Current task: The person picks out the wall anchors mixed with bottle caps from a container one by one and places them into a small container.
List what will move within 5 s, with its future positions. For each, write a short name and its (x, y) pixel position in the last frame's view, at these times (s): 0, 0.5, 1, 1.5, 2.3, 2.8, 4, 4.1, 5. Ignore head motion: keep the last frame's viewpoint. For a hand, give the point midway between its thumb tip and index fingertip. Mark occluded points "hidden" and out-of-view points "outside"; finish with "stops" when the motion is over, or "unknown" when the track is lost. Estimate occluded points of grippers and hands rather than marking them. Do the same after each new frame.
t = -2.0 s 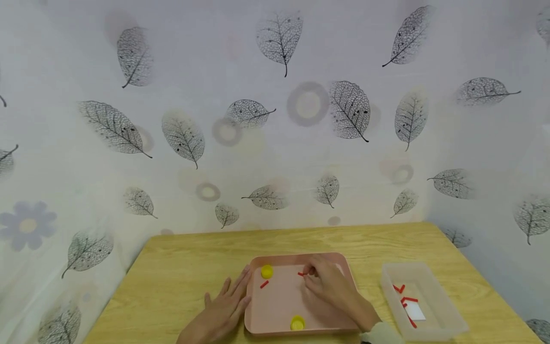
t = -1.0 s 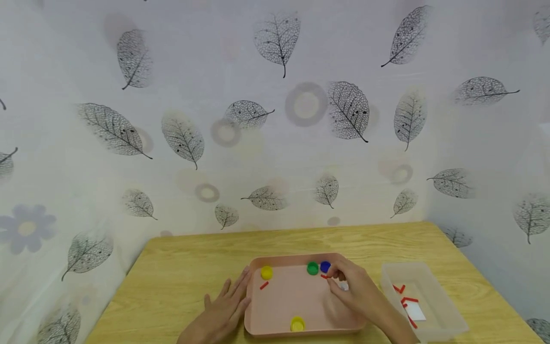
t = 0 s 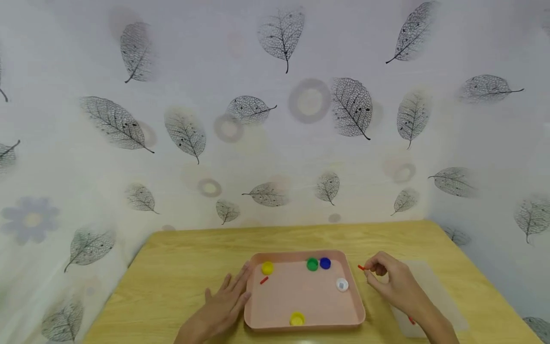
red plastic wall anchor: (363, 268) (384, 264) (395, 266) (400, 269) (394, 282) stops
right hand: (366, 273) (387, 269) (398, 270) (404, 272) (398, 270) (380, 271) (326, 274) (322, 275) (281, 280)

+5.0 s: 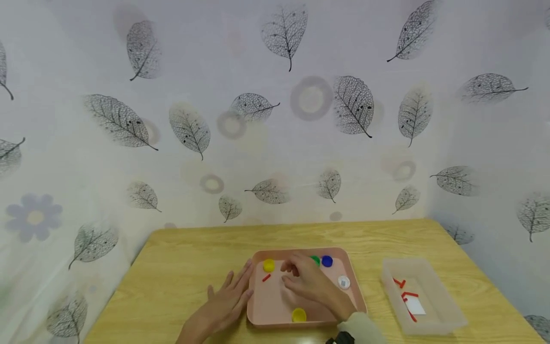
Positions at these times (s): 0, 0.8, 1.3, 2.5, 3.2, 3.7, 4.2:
red plastic wall anchor: (266, 277) (266, 277) (266, 274) (266, 277) (281, 279) (294, 277) (308, 278)
right hand: (282, 276) (265, 277) (265, 278) (268, 279) (283, 283) (297, 281) (311, 283)

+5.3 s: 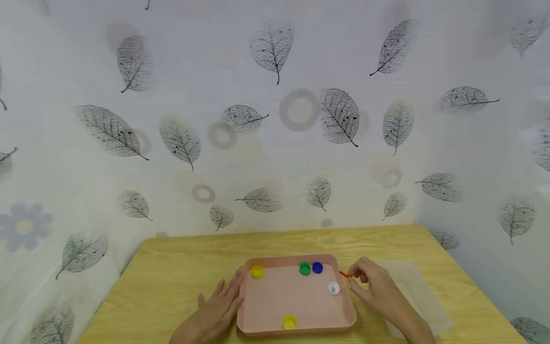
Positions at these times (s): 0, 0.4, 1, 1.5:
red plastic wall anchor: (345, 274) (363, 271) (383, 269) (392, 275)
right hand: (350, 280) (369, 276) (389, 275) (397, 281)

